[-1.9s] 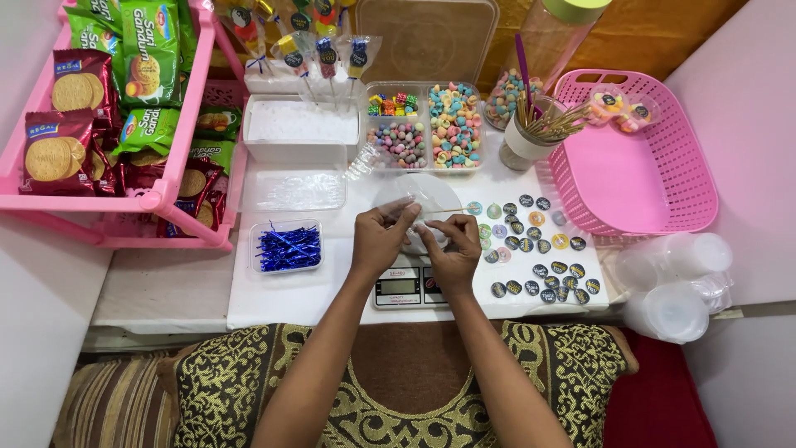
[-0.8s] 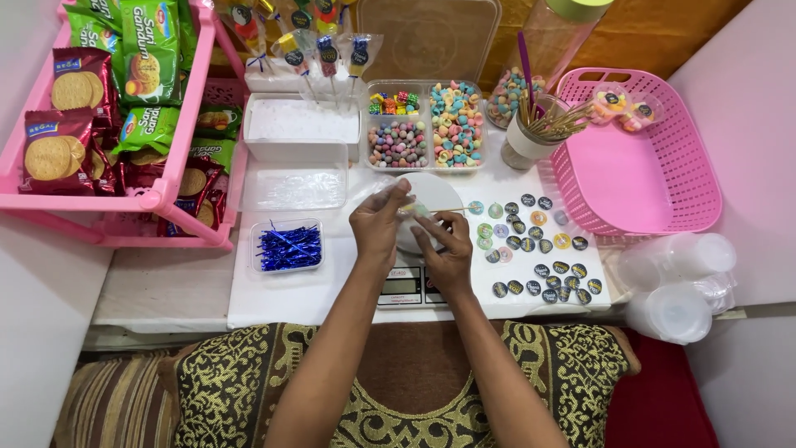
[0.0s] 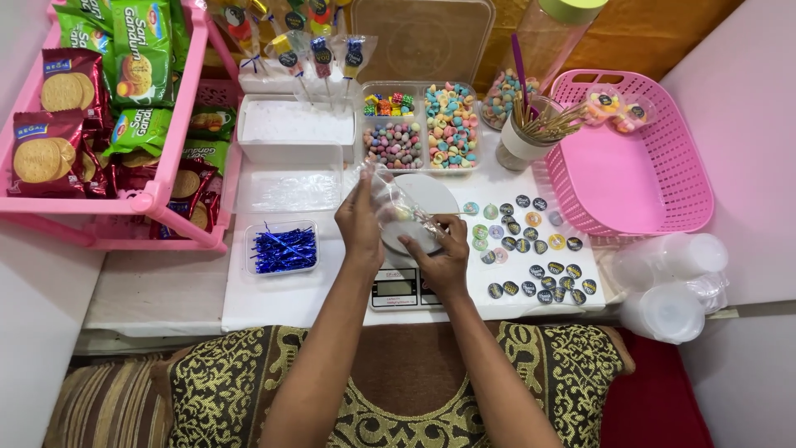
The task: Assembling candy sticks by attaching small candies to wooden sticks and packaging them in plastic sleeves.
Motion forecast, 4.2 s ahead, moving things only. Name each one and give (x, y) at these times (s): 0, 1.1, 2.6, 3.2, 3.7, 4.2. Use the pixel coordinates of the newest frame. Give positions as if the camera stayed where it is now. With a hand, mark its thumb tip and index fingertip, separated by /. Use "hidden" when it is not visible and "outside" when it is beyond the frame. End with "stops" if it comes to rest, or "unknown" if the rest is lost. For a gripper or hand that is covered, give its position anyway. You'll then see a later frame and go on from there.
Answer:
wooden stick with colorful candies: (408, 214) (408, 214) (408, 216) (405, 214) (406, 212) (402, 199)
clear plastic sleeve: (396, 199) (350, 170) (334, 176) (337, 179) (340, 179) (385, 189)
left hand: (368, 168)/(379, 172) (383, 173)/(338, 140) (367, 181)/(328, 162) (354, 178)/(324, 165) (358, 176)/(327, 161) (399, 185)/(366, 166)
right hand: (403, 238)/(419, 225) (438, 221)/(439, 205) (425, 219)/(445, 206) (426, 217)/(433, 216) stops

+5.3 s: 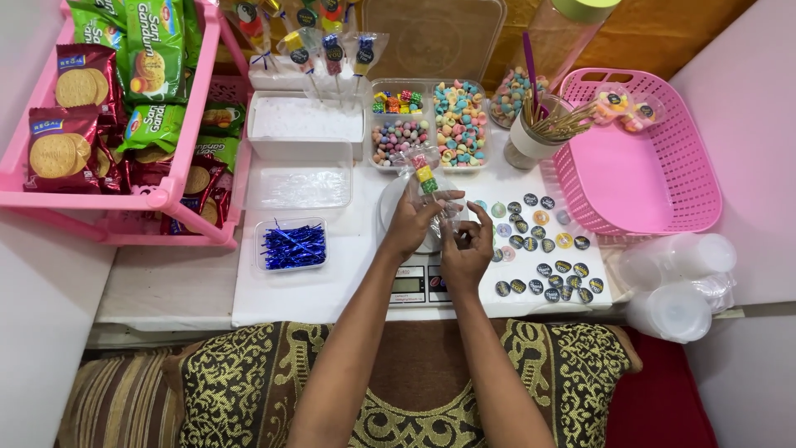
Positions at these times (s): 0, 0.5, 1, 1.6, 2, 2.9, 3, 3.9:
wooden stick with colorful candies: (428, 184) (433, 185) (421, 180) (433, 185) (435, 188) (449, 194) (448, 193) (449, 173)
clear plastic sleeve: (428, 185) (435, 188) (423, 184) (433, 189) (435, 190) (448, 195) (448, 194) (448, 174)
left hand: (441, 204)/(432, 166) (435, 192)/(437, 171) (424, 184)/(431, 171) (436, 188)/(440, 170) (448, 195)/(447, 181) (454, 208)/(444, 184) (454, 207)/(443, 184) (433, 186)/(430, 180)
right hand: (444, 222)/(469, 207) (450, 227)/(470, 207) (462, 228)/(457, 212) (460, 217)/(462, 206) (452, 217)/(453, 204) (448, 214)/(449, 209) (444, 213)/(453, 199) (449, 189)/(448, 187)

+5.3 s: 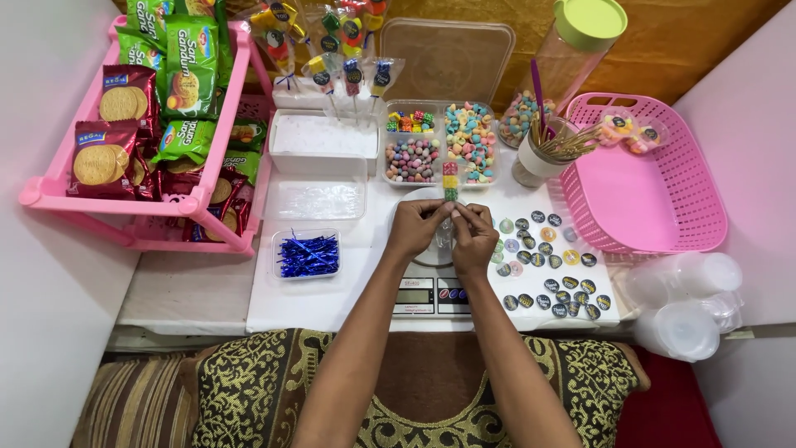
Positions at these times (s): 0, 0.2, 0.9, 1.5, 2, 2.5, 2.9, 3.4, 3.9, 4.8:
wooden stick with colorful candies: (450, 190) (447, 190) (445, 189) (423, 171) (424, 175) (418, 175) stops
clear plastic sleeve: (449, 193) (446, 193) (445, 191) (423, 175) stops
left hand: (456, 203)/(454, 202) (454, 203)/(454, 206) (452, 199)/(449, 203) (432, 178)/(434, 187) (431, 183)/(432, 195) (428, 181)/(432, 192) (427, 179)/(430, 188) (426, 179)/(429, 185) (430, 182)/(433, 193) (428, 182)/(429, 194)
right hand: (454, 212)/(456, 201) (452, 212)/(454, 199) (467, 211)/(448, 205) (436, 217)/(444, 203) (450, 213)/(446, 210) (438, 220)/(453, 213) (443, 213)/(453, 221) (437, 213)/(446, 206) (446, 217)/(443, 206) (439, 216)/(448, 197)

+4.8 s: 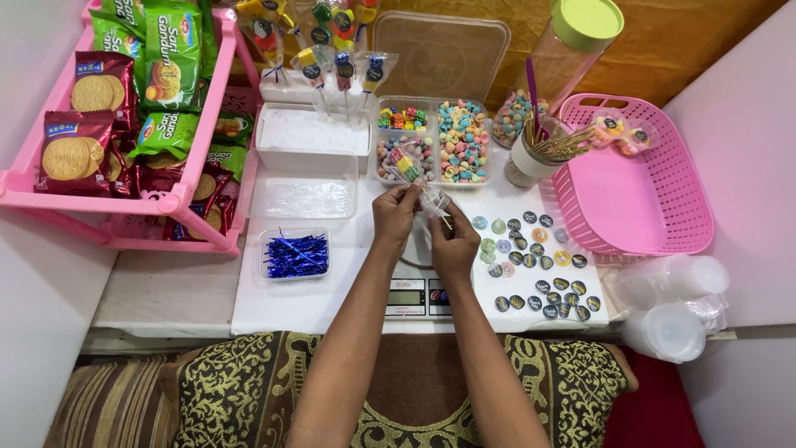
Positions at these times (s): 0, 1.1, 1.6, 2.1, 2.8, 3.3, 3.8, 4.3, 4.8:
wooden stick with colorful candies: (410, 173) (422, 176) (431, 180) (431, 180) (415, 176) (418, 178) (416, 177) (417, 180) (423, 184)
clear plastic sleeve: (414, 178) (424, 181) (432, 183) (432, 183) (418, 180) (420, 182) stops
left hand: (422, 181)/(423, 194) (430, 186)/(433, 196) (441, 189)/(443, 198) (439, 191)/(441, 200) (425, 184)/(429, 197) (430, 188)/(430, 197) (425, 187)/(429, 195) (427, 187)/(431, 201) (427, 196)/(427, 210)
right hand: (432, 216)/(442, 197) (427, 214)/(441, 194) (440, 211)/(451, 201) (434, 216)/(448, 200) (436, 216)/(442, 209) (446, 217)/(449, 207) (449, 216)/(450, 212) (454, 227)/(448, 205) (343, 234)/(343, 220)

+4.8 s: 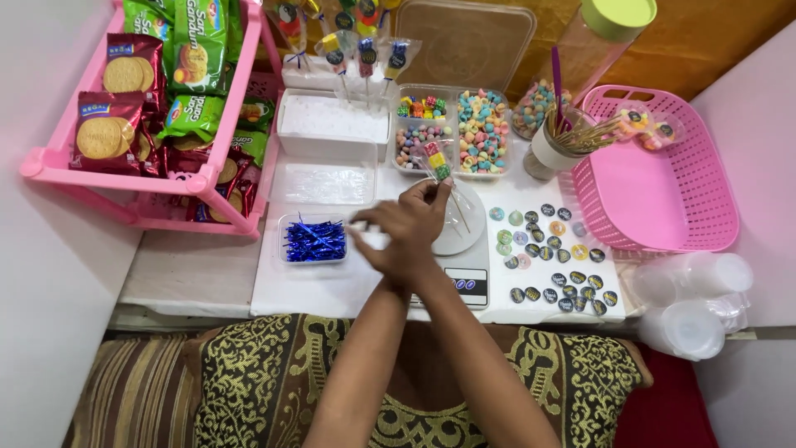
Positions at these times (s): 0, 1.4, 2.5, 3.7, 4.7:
wooden stick with colorful candies: (442, 172) (444, 172) (445, 173) (449, 169) (466, 174)
clear plastic sleeve: (442, 173) (444, 173) (445, 175) (449, 170) (466, 174)
blue metallic twist tie: hidden hidden (310, 226) hidden (464, 186)
left hand: (446, 184)/(445, 198) (450, 182)/(450, 194) (451, 184)/(450, 194) (449, 184)/(446, 196) (467, 188)/(466, 190)
right hand: (363, 218)/(363, 204) (314, 234)/(318, 227) (321, 230)/(319, 223) (377, 200)/(374, 193) (474, 187)/(475, 185)

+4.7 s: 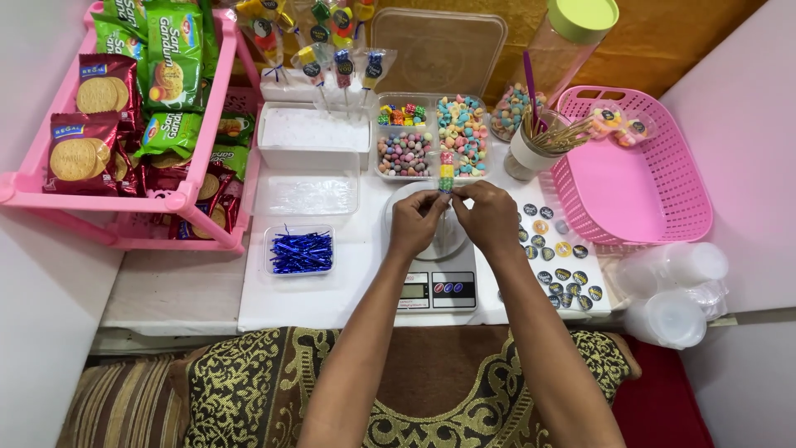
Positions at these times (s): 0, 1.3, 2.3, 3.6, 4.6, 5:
blue metallic twist tie: (445, 194) (422, 192) (430, 194) (434, 186) (423, 183) (431, 186)
left hand: (448, 196)/(447, 197) (429, 190)/(434, 195) (436, 191)/(439, 195) (432, 185)/(434, 183) (425, 187)/(422, 181) (428, 189)/(426, 184)
right hand: (455, 194)/(455, 192) (448, 194)/(447, 182) (447, 194)/(442, 191) (439, 187)/(438, 182) (434, 186)/(422, 184) (437, 188)/(431, 184)

